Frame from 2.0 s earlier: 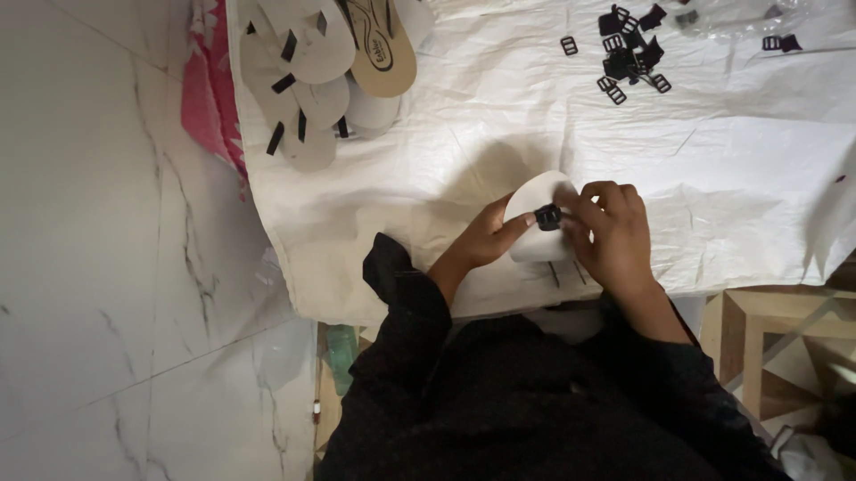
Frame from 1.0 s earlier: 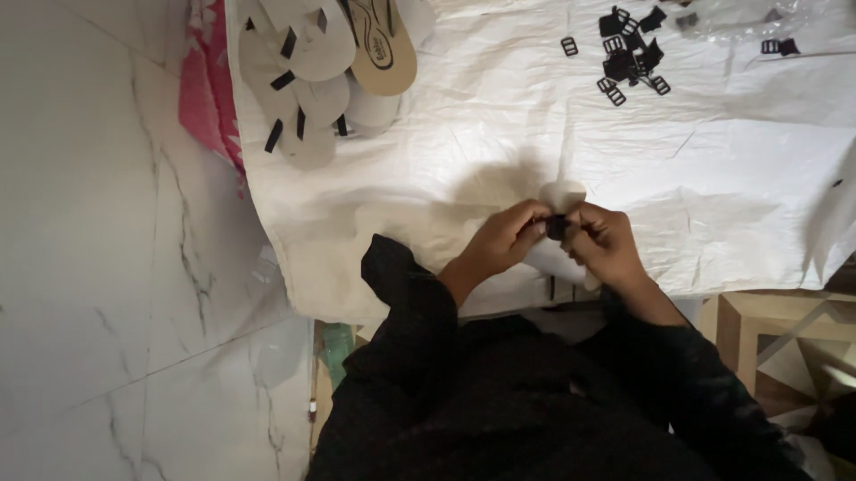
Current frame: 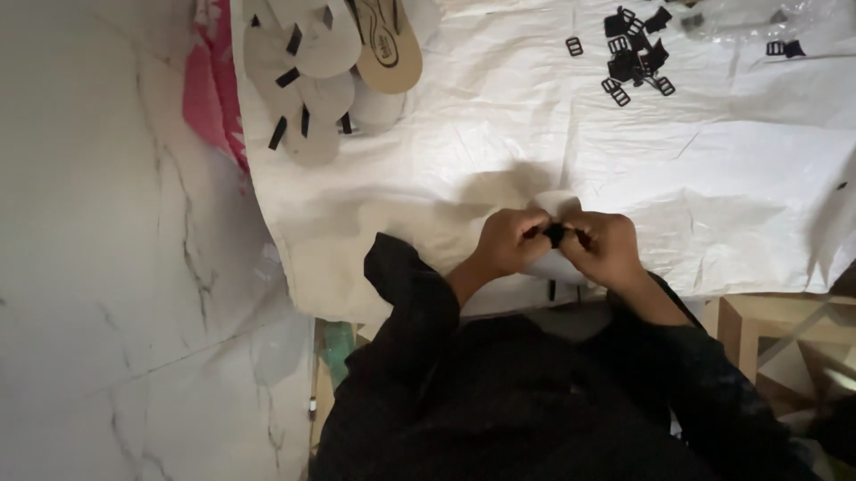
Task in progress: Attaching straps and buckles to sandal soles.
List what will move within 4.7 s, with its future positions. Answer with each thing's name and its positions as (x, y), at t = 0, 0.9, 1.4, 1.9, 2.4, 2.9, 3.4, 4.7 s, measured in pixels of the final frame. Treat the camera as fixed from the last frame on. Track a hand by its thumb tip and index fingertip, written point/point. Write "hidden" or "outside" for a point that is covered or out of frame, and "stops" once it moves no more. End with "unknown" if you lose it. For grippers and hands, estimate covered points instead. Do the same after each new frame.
sandal with white underside, black straps and buckle: (555, 250) (565, 240) (564, 228) (551, 248) (550, 250) (546, 233) (545, 239) (531, 206)
left hand: (545, 239)/(535, 242) (555, 226)/(551, 244) (519, 202)/(527, 189) (537, 245)/(557, 239) (559, 247)/(567, 247) (557, 243)/(566, 247) (554, 246)/(554, 253) (542, 215)/(539, 211)
right hand: (567, 231)/(579, 250) (587, 205)/(586, 240) (594, 202)/(587, 236) (580, 162)/(554, 141) (559, 171)/(518, 179) (594, 127)/(559, 130) (561, 140)/(543, 157) (551, 239)/(562, 192)

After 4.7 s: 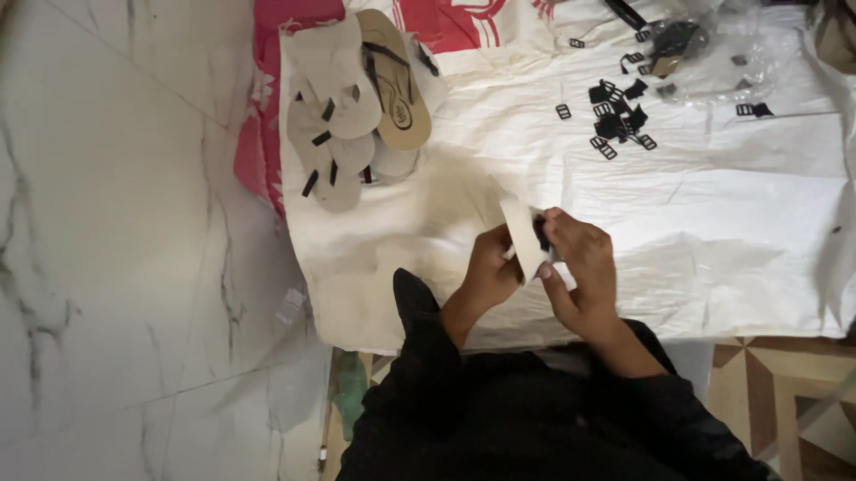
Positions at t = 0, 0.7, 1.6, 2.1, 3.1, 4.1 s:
sandal with white underside, black straps and buckle: (526, 240) (517, 220) (507, 206) (520, 189) (309, 110) (301, 119)
tan sandal with black straps: hidden hidden outside outside outside (628, 125)
left hand: (538, 250)/(535, 247) (460, 193)/(495, 169) (520, 248)/(514, 223) (542, 250)/(534, 213) (340, 118)/(289, 107) (513, 231)/(475, 162)
right hand: (542, 268)/(548, 226) (553, 260)/(546, 272) (522, 273)/(539, 243) (532, 290)/(538, 247) (637, 68)/(637, 40) (690, 88)/(658, 98)

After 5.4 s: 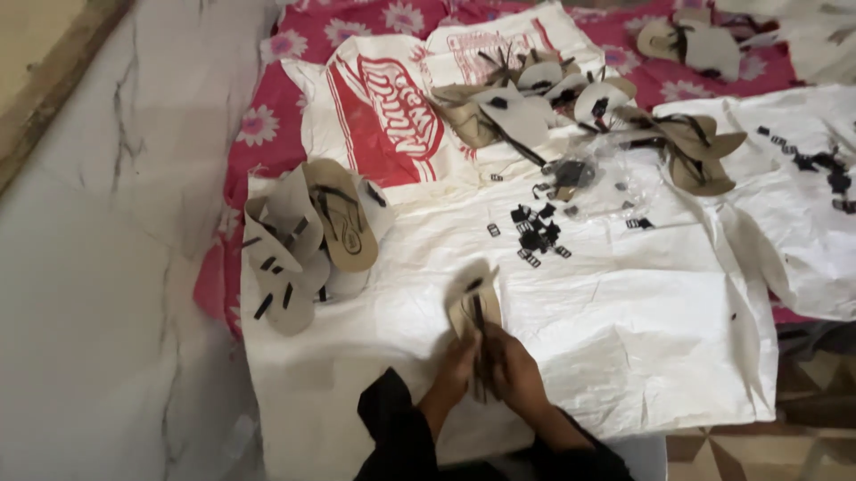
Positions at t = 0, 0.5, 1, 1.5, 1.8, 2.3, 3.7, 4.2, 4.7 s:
tan sandal with black straps: (475, 321) (484, 325) (483, 325) (493, 344) (492, 350) (484, 366) (481, 335) stops
left hand: (476, 336)/(486, 342) (480, 348)/(487, 355) (480, 345)/(484, 342) (493, 353)/(486, 327) (491, 360)/(486, 314) (473, 339)/(476, 330) (482, 341)/(484, 325) (490, 343)/(477, 313) (483, 338)/(478, 326)
right hand: (493, 358)/(490, 331) (482, 366)/(488, 328) (475, 369)/(483, 331) (514, 354)/(508, 350) (511, 370)/(519, 375) (503, 343)/(500, 347) (489, 358)/(493, 319) (479, 371)/(488, 325) (489, 360)/(487, 329)

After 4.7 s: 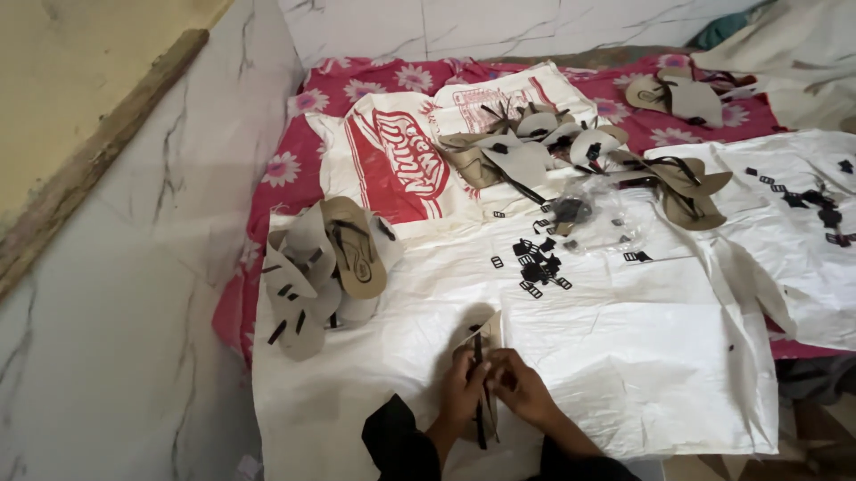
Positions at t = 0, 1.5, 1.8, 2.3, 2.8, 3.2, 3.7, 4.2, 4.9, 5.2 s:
tan sandal with black straps: (481, 370) (494, 352) (489, 357) (487, 356) (475, 363) (476, 368) (473, 360) stops
left hand: (486, 368)/(481, 355) (466, 354)/(462, 359) (469, 355)/(462, 344) (482, 380)/(484, 378) (471, 373)/(467, 369) (483, 382)/(484, 388) (481, 378)/(477, 395) (478, 378)/(474, 382) (478, 373)/(472, 374) (484, 378)/(476, 384)
right hand: (492, 389)/(490, 357) (498, 381)/(508, 351) (474, 400)/(478, 365) (506, 371)/(513, 346) (495, 378)/(505, 361) (505, 376)/(513, 361) (499, 393)/(508, 391) (517, 370)/(506, 370) (505, 380)/(494, 375) (504, 373)/(497, 366)

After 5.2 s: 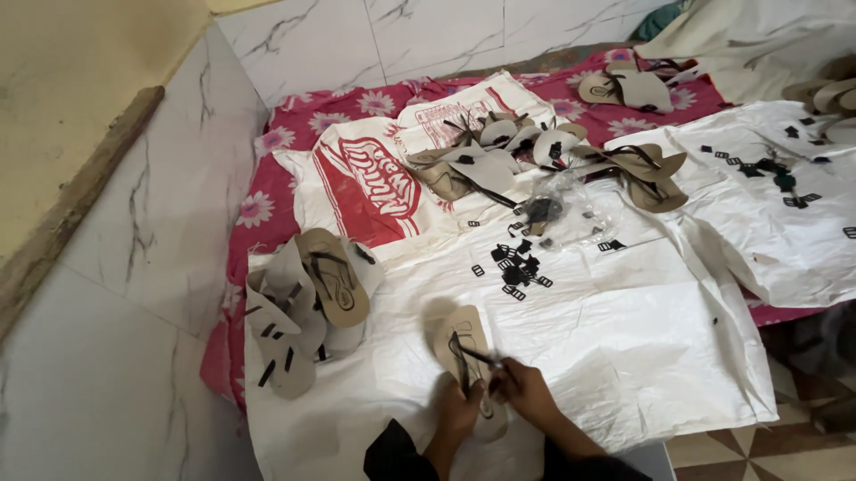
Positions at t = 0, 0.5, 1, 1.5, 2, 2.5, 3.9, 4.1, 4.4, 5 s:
tan sandal with black straps: (468, 366) (466, 365) (469, 368) (471, 363) (463, 349) (469, 347) (474, 358) (480, 353) (474, 355) (466, 356)
left hand: (480, 383)/(474, 391) (477, 382)/(472, 386) (476, 380)/(474, 394) (467, 374)/(474, 379) (451, 369)/(464, 357) (475, 367)/(478, 376) (485, 384)/(490, 378) (489, 381)/(495, 374) (485, 388)/(489, 375) (487, 390)/(491, 390)
right hand: (498, 375)/(490, 369) (489, 387)/(487, 369) (490, 393)/(480, 368) (481, 392)/(483, 365) (487, 404)/(477, 397) (500, 392)/(500, 384) (502, 386)/(496, 366) (499, 391)/(494, 372) (493, 394)/(488, 375) (500, 382)/(504, 358)

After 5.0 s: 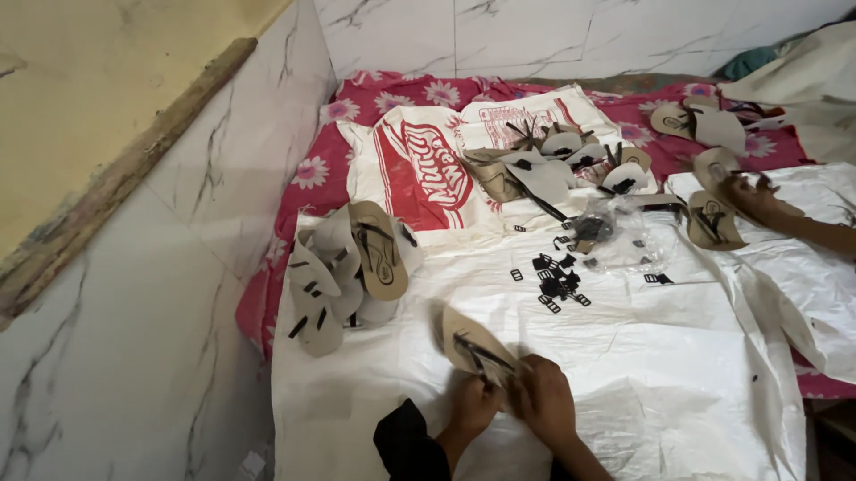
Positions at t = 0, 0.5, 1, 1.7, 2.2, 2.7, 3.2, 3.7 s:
tan sandal with black straps: (483, 355) (509, 355) (497, 362) (501, 346) (479, 345) (491, 346) (501, 350) (478, 318)
left hand: (498, 393)/(501, 394) (502, 388)/(509, 390) (494, 380)/(497, 379) (493, 372)/(499, 371) (487, 359)/(481, 365) (497, 370)/(482, 373) (496, 367)/(487, 380) (470, 339)/(460, 354)
right hand: (514, 387)/(521, 365) (529, 382)/(522, 370) (508, 384)/(514, 385) (507, 394)/(498, 379) (529, 376)/(517, 374) (501, 386)/(514, 371) (513, 375)/(509, 365) (513, 370)/(504, 365)

